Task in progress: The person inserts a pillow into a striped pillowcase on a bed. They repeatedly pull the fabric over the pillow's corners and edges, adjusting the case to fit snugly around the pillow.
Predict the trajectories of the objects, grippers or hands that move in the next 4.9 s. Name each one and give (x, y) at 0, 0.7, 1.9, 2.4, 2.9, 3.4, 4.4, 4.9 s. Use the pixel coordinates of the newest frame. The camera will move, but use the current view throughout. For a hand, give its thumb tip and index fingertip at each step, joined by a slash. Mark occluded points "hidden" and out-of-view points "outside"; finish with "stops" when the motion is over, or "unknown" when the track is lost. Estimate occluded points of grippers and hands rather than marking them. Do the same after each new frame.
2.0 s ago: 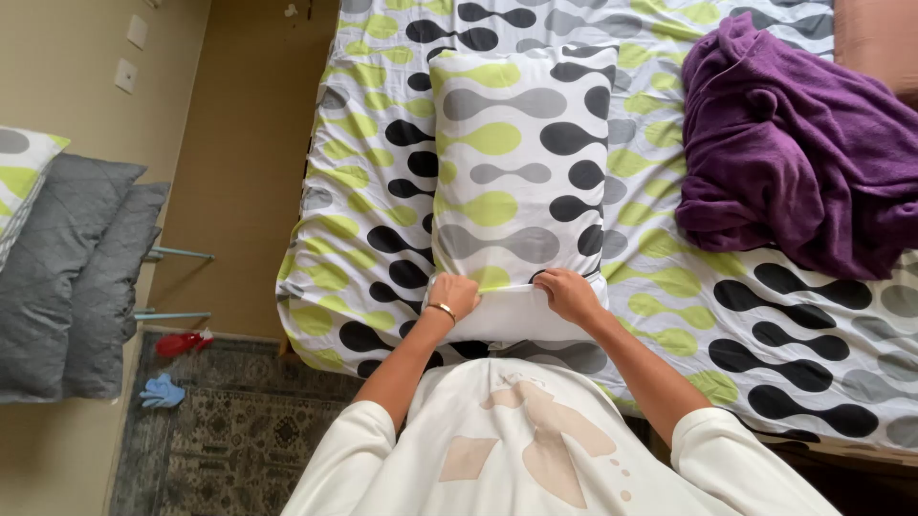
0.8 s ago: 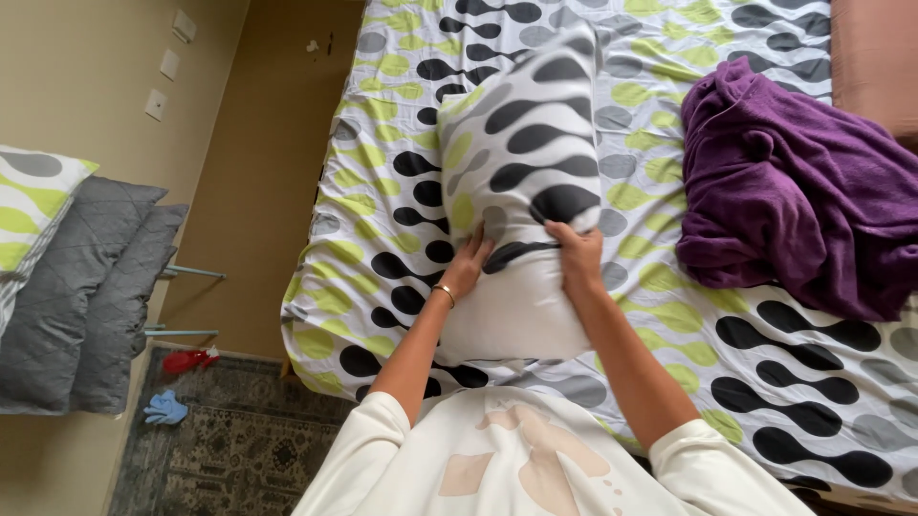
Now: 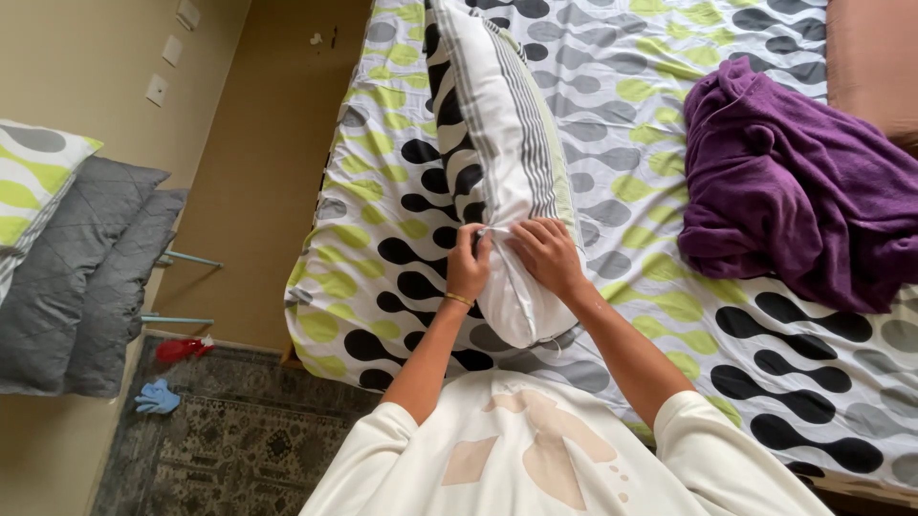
patterned and striped pillowcase: (499, 122) (519, 104) (512, 142) (510, 159) (509, 169) (507, 172) (515, 173) (517, 179)
white pillow: (522, 298) (524, 289) (516, 330) (513, 347) (512, 358) (510, 361) (510, 364) (513, 369)
left hand: (487, 238)/(483, 227) (529, 185)/(543, 185) (525, 270)/(523, 258) (504, 281)/(504, 280) (506, 295)/(499, 306) (498, 298)/(493, 310) (505, 304)/(499, 312) (503, 327)/(497, 329)
right hand: (508, 243)/(509, 224) (541, 235)/(549, 236) (543, 258)/(540, 252) (552, 311)/(543, 309) (550, 329)/(541, 334) (544, 334)/(539, 337) (535, 344)/(533, 346) (543, 350)/(543, 351)

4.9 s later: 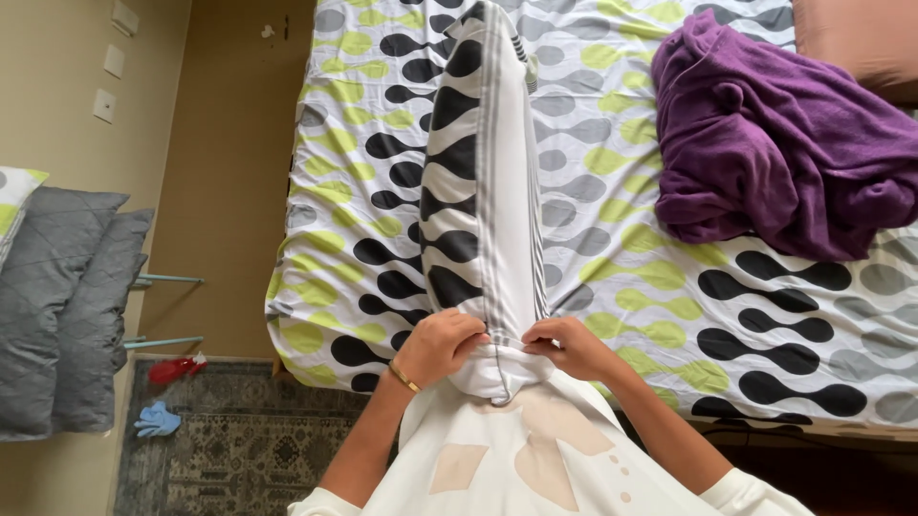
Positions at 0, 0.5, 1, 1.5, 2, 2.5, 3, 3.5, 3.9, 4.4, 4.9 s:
patterned and striped pillowcase: (483, 181) (477, 181) (479, 128) (487, 115) (493, 130) (487, 129) (492, 156) (497, 161) (503, 169) (495, 163) (502, 168)
white pillow: (498, 373) (496, 367) (483, 321) (484, 292) (501, 277) (497, 283) (502, 309) (500, 315) (504, 323) (495, 308) (483, 316)
left hand: (484, 333)/(478, 335) (486, 312)/(466, 315) (471, 178)/(462, 192) (400, 178)/(400, 181) (468, 254)/(465, 233) (468, 237)/(469, 237) (464, 266)/(470, 268) (466, 273)/(476, 272) (470, 293)/(478, 292) (459, 288)/(459, 267) (445, 271)/(449, 274)
right hand: (527, 350)/(527, 351) (531, 285)/(531, 287) (536, 211)/(529, 227) (467, 218)/(480, 225) (528, 232)/(528, 217) (528, 240)/(517, 239) (528, 275)/(522, 277) (531, 291)/(522, 289) (532, 295)/(524, 298) (516, 284)/(515, 262) (499, 291)/(498, 297)

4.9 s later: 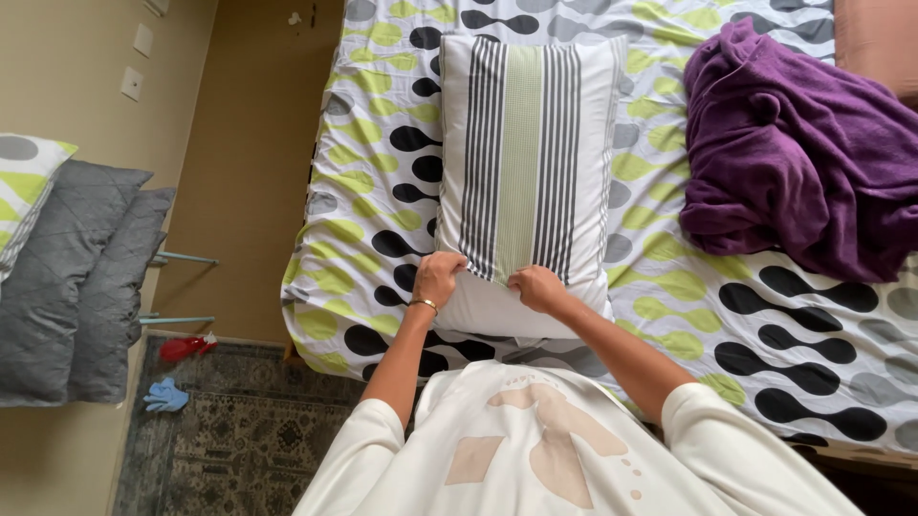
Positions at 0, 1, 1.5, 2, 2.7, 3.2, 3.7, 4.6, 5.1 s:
patterned and striped pillowcase: (526, 161) (514, 156) (517, 159) (521, 170) (533, 166) (533, 163) (543, 139) (507, 140) (497, 143)
white pillow: (499, 310) (534, 300) (495, 306) (489, 313) (495, 307) (494, 305) (534, 262) (517, 283) (510, 293)
left hand: (463, 263)/(467, 265) (522, 274)/(522, 260) (556, 266)/(554, 269) (541, 293)/(540, 296) (560, 302)/(562, 288) (566, 301)/(560, 301) (520, 216)/(528, 209) (498, 241)/(496, 237) (487, 243)/(489, 237)
right hand: (517, 285)/(515, 290) (578, 266)/(578, 248) (578, 283)/(585, 284) (570, 294)/(569, 296) (586, 299)/(588, 284) (591, 292)/(595, 284) (592, 215)/(600, 227) (543, 226)/(548, 201) (546, 249)/(540, 243)

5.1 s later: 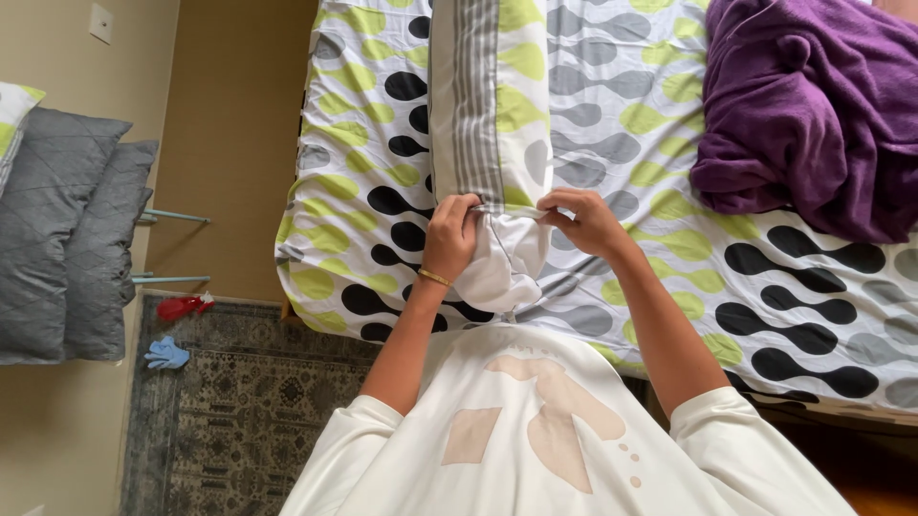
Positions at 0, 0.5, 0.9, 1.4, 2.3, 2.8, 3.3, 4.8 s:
patterned and striped pillowcase: (491, 100) (503, 107) (492, 119) (498, 131) (505, 144) (517, 156) (510, 161) (531, 80)
white pillow: (503, 262) (512, 281) (507, 302) (510, 315) (504, 330) (500, 338) (506, 341) (494, 221)
left hand: (479, 209)/(481, 203) (470, 241)/(492, 231) (462, 246)/(487, 238) (463, 276)/(493, 269) (461, 290)/(496, 277) (466, 304)/(466, 313) (491, 325)/(473, 322) (464, 189)/(464, 168)
right hand: (542, 215)/(535, 210) (547, 209)/(535, 205) (545, 255)/(535, 252) (546, 271)/(538, 266) (540, 307)/(534, 311) (540, 327)/(540, 327) (533, 361)/(531, 358) (528, 204)/(528, 194)

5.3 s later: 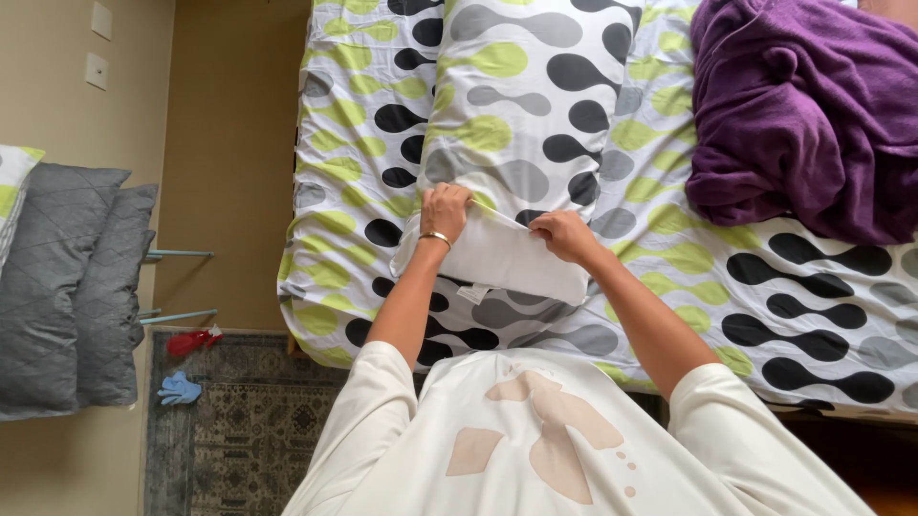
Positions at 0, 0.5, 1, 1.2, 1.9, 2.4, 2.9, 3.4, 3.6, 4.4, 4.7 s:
patterned and striped pillowcase: (524, 100) (517, 114) (514, 120) (522, 124) (517, 108) (524, 123) (531, 138) (522, 130) (529, 116) (499, 99) (509, 96)
white pillow: (495, 257) (494, 277) (490, 276) (496, 279) (470, 261) (471, 269) (471, 282) (467, 272) (493, 259) (538, 248) (553, 251)
left hand: (470, 197)/(470, 200) (464, 232)/(468, 236) (460, 239)/(462, 241) (453, 249)/(452, 253) (528, 238)/(532, 238) (512, 241)/(514, 243) (504, 267)/(503, 271) (504, 283)/(502, 281) (499, 246)/(500, 223) (501, 199)/(503, 194) (525, 215)/(520, 195)
right hand: (534, 229)/(532, 232) (534, 262)/(530, 260) (533, 263)/(528, 264) (541, 269)/(538, 265) (565, 247)/(570, 235) (568, 269)/(567, 275) (560, 283)/(556, 286) (553, 236)/(563, 243) (550, 211)/(564, 198) (557, 196)/(556, 162) (565, 191)/(553, 180)

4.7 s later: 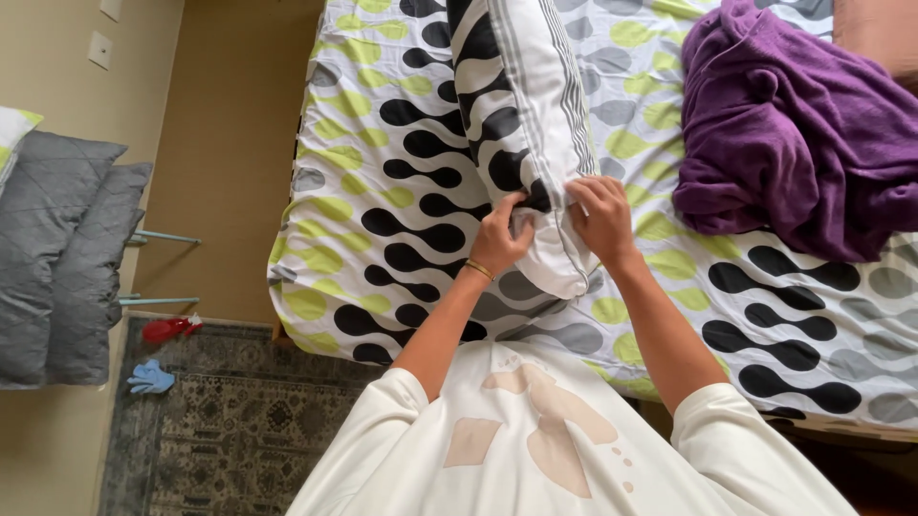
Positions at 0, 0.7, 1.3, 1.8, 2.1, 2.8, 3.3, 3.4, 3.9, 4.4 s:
patterned and striped pillowcase: (522, 100) (517, 110) (537, 136) (508, 135) (506, 133) (528, 136) (534, 148) (539, 151) (527, 146) (532, 148)
white pillow: (555, 255) (537, 278) (527, 314) (534, 316) (525, 311) (520, 318) (523, 332) (524, 335) (522, 328) (520, 327)
left hand: (530, 217)/(527, 198) (508, 194)/(517, 195) (508, 271)/(514, 272) (490, 265)/(495, 271) (498, 235)/(503, 238) (493, 264)/(498, 269) (496, 285)/(499, 290) (501, 292)/(504, 298) (513, 288)/(498, 274) (500, 277)/(491, 290)
right hand: (570, 198)/(560, 185) (556, 234)/(553, 234) (556, 244)/(550, 244) (549, 253)/(541, 255) (541, 270)/(537, 270) (550, 254)/(542, 252) (551, 279)/(546, 284) (551, 276)/(546, 282) (559, 272)/(550, 273) (554, 281)/(545, 282)

